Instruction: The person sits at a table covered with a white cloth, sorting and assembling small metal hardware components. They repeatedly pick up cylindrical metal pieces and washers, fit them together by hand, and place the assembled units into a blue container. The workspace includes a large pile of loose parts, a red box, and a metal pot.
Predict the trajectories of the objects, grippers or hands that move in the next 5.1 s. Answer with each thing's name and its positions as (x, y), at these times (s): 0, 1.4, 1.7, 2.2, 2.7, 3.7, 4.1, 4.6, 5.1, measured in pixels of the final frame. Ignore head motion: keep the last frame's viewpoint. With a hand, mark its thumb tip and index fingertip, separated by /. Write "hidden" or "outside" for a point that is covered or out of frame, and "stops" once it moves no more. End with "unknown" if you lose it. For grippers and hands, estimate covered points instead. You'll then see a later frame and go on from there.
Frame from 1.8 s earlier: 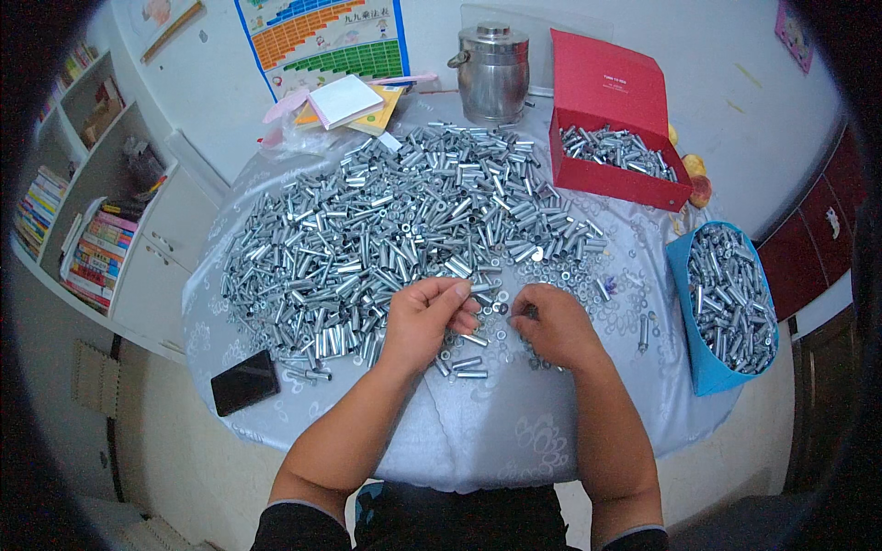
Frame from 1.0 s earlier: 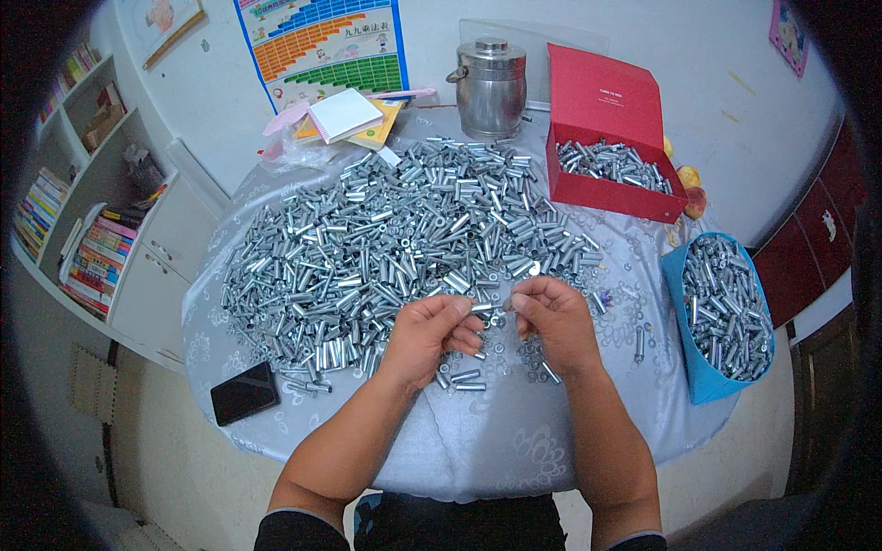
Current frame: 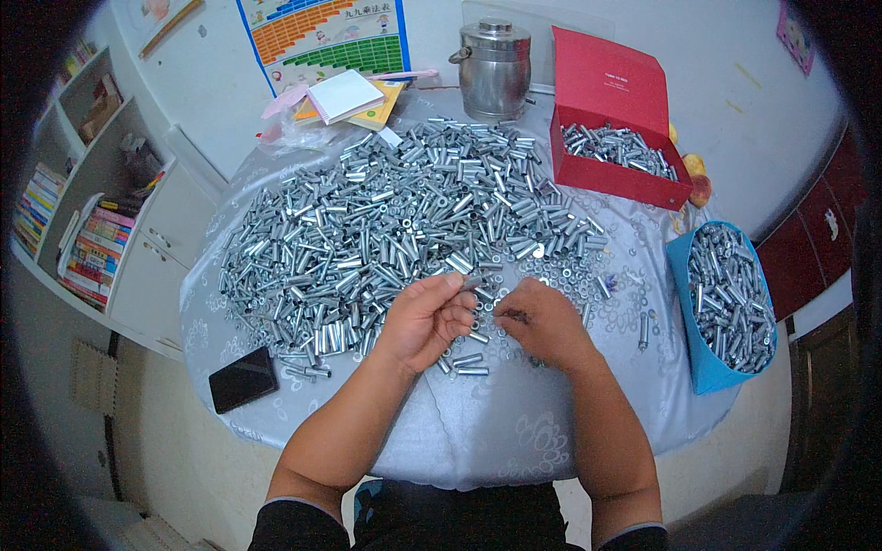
silver expansion bolt with sleeve: (470, 281) (477, 286) (486, 285) (465, 271) (475, 274) (489, 289) stops
small metal lock washer: (498, 318) (493, 282) (504, 281) hidden hidden hidden hidden hidden hidden
small hex nut: hidden hidden hidden (498, 300) (506, 274) (510, 288) (509, 282) (507, 287) (506, 289)
left hand: (448, 277)/(466, 284) (454, 281)/(470, 291) (462, 285)/(480, 288) (442, 273)/(457, 274) (448, 277)/(463, 281) (467, 292)/(478, 287) stops
right hand: (504, 320)/(506, 313) (503, 288)/(500, 284) (509, 286)/(508, 281) (504, 308)/(509, 294) (509, 287)/(513, 279) (512, 281)/(514, 299) (515, 278)/(511, 285) (515, 279)/(511, 294) (518, 276)/(515, 299)

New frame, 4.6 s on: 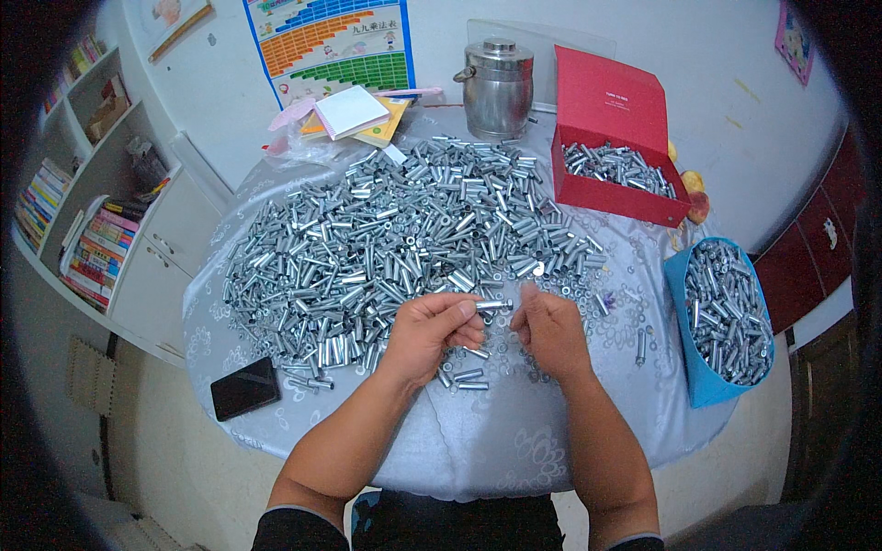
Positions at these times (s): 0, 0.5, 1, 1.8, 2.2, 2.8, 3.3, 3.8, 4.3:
silver expansion bolt with sleeve: (489, 304) (490, 306) (491, 306) (493, 304) (570, 324) (700, 355) hidden hidden hidden
small hex nut: (509, 304) (508, 306) (509, 308) (509, 303) (588, 332) hidden hidden hidden hidden
left hand: (466, 304)/(478, 301) (468, 304)/(479, 301) (469, 305)/(480, 301) (476, 309)/(485, 299) (551, 325)/(557, 313) (689, 344)/(692, 337) (571, 306)/(575, 303) (412, 290)/(408, 261) (413, 291)/(417, 280)
right hand: (517, 297)/(512, 311) (520, 293)/(516, 316) (512, 300)/(511, 308) (515, 304)/(511, 299) (577, 342)/(579, 325) (707, 372)/(706, 361) (717, 344)/(720, 328) (579, 262)/(574, 252) (500, 297)/(499, 289)

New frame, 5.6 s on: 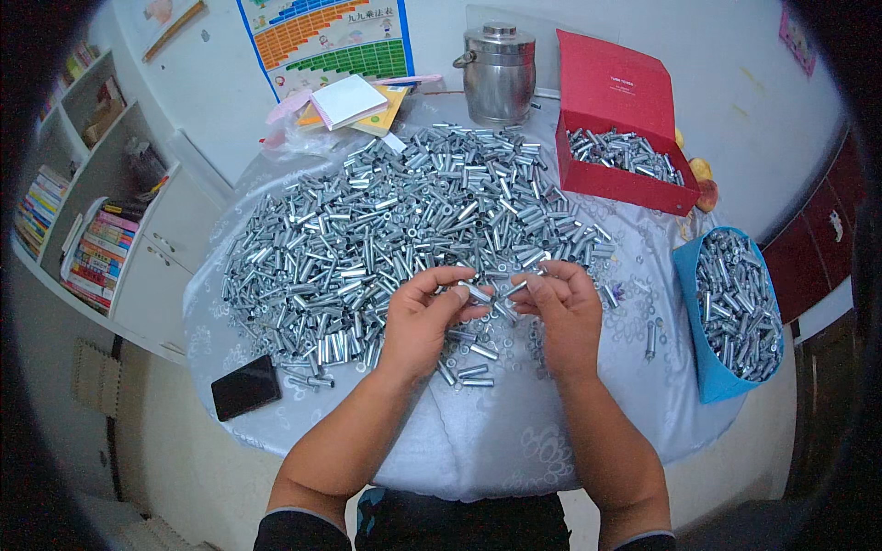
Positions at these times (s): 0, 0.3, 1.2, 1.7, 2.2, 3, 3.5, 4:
silver metal sleeve tube: (477, 292) (473, 289) (479, 294) (473, 295) (472, 303) (489, 312) (488, 310) (505, 297)
silver threaded bolt: (513, 289) (505, 289) (494, 307) hidden hidden hidden hidden (523, 290)
flat metal washer: hidden hidden hidden hidden (519, 316) (501, 307) (496, 310) (521, 290)
left hand: (464, 287)/(472, 273) (458, 287)/(466, 274) (456, 285)/(472, 277) (459, 288)/(473, 278) (463, 292)/(478, 284) (495, 319)/(501, 305) (498, 321)/(502, 299) (485, 306)/(493, 295)
right hand: (535, 280)/(540, 270) (528, 284)/(533, 277) (506, 309)/(512, 299) (528, 317)/(530, 305) (525, 320)/(529, 308) (513, 304)/(509, 301) (511, 313)/(508, 309) (531, 293)/(531, 294)

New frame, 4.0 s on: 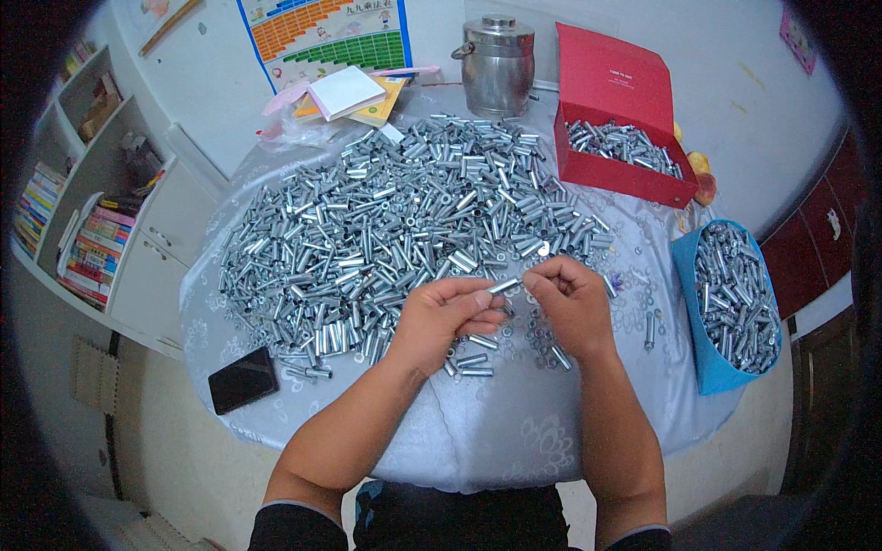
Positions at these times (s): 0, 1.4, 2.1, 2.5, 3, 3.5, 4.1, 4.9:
silver metal sleeve tube: (503, 287) (486, 274) (491, 282) (490, 282) (482, 276) (483, 273) (492, 281) (492, 282)
silver threaded bolt: (521, 280) (504, 267) (511, 277) (507, 277) (503, 269) (503, 268) (512, 276) (509, 277)
left hand: (483, 295)/(491, 285) (465, 281)/(475, 274) (469, 284)/(480, 280) (468, 286)/(481, 282) (457, 281)/(474, 277) (457, 280)/(470, 276) (467, 285)/(480, 281) (466, 285)/(481, 283)
right hand: (529, 282)/(530, 283) (511, 330)/(507, 316) (528, 274)/(523, 275) (520, 280)/(516, 278) (534, 279)/(534, 274) (536, 316)/(535, 305) (536, 269)/(532, 271) (523, 282)/(518, 268)

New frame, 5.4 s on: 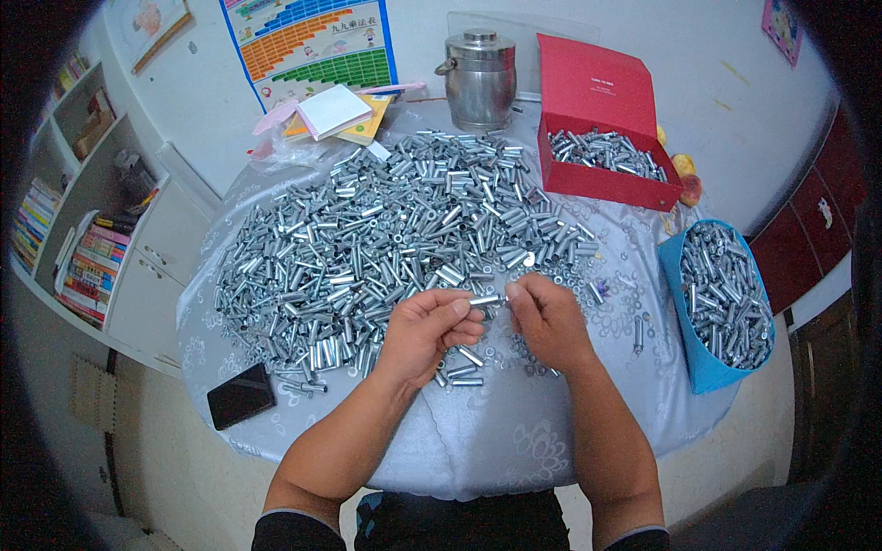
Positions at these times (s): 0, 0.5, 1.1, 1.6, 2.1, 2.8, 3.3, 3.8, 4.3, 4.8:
silver metal sleeve tube: (484, 300) (481, 300) (482, 301) (481, 301) (481, 303) (486, 310) (484, 308) (486, 300) (564, 298) (587, 294)
silver threaded bolt: (502, 299) (498, 299) (500, 300) (499, 302) (498, 303) (505, 313) (531, 308) (557, 304) (584, 298) (605, 302)
small hex nut: (504, 299) (499, 299) (505, 299) (503, 301) (501, 303) (506, 313) (532, 308) (558, 303) (583, 298) (606, 302)
left hand: (460, 302)/(472, 298) (458, 300)/(470, 295) (460, 301)/(470, 297) (457, 300)/(467, 297) (458, 301)/(468, 298) (460, 306)/(473, 304) (462, 306)/(475, 303) (466, 303)/(473, 293) (543, 298)/(551, 292) (569, 298)/(575, 288)
right hand: (511, 293)/(512, 300) (505, 301)/(508, 305) (509, 292)/(512, 308) (503, 301)/(510, 311) (503, 303)/(504, 309) (511, 298)/(513, 304) (503, 307)/(512, 309) (507, 299)/(505, 317) (580, 310)/(578, 293) (605, 310)/(603, 294)

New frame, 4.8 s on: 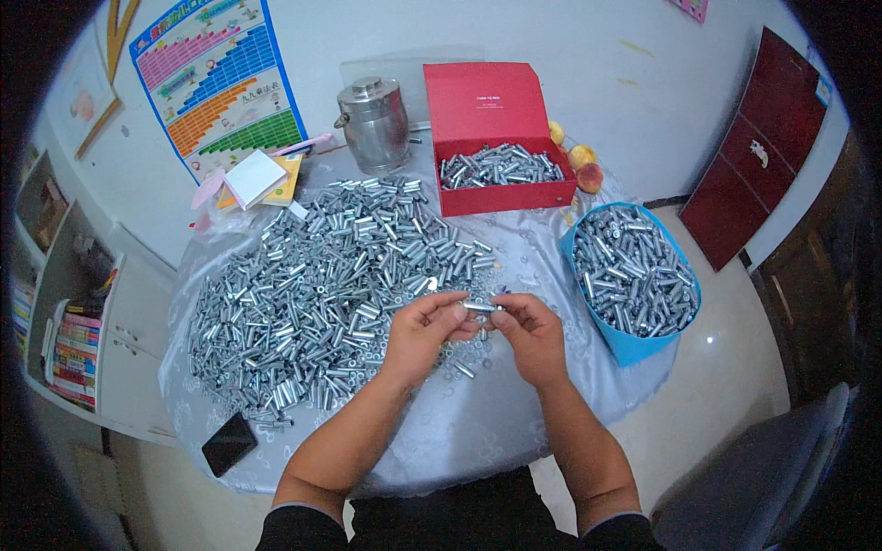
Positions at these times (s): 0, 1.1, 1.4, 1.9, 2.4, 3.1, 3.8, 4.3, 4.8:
silver metal sleeve tube: (478, 306) (470, 229) (472, 180) hidden hidden hidden hidden hidden hidden
left hand: (461, 313)/(467, 302) (457, 225)/(462, 225) (460, 181)/(465, 180) (392, 235)/(400, 236) (372, 286)/(369, 273) (396, 277)/(395, 266) (398, 275)/(401, 265) (392, 273)/(395, 265) (394, 271)/(393, 265)
right hand: (497, 315)/(494, 302) (486, 225)/(482, 225) (492, 182)/(489, 179) (447, 243)/(444, 231) (443, 262)/(440, 256) (451, 254)/(448, 250) (458, 262)/(447, 258) (446, 282)/(444, 273) (443, 284)/(443, 278)

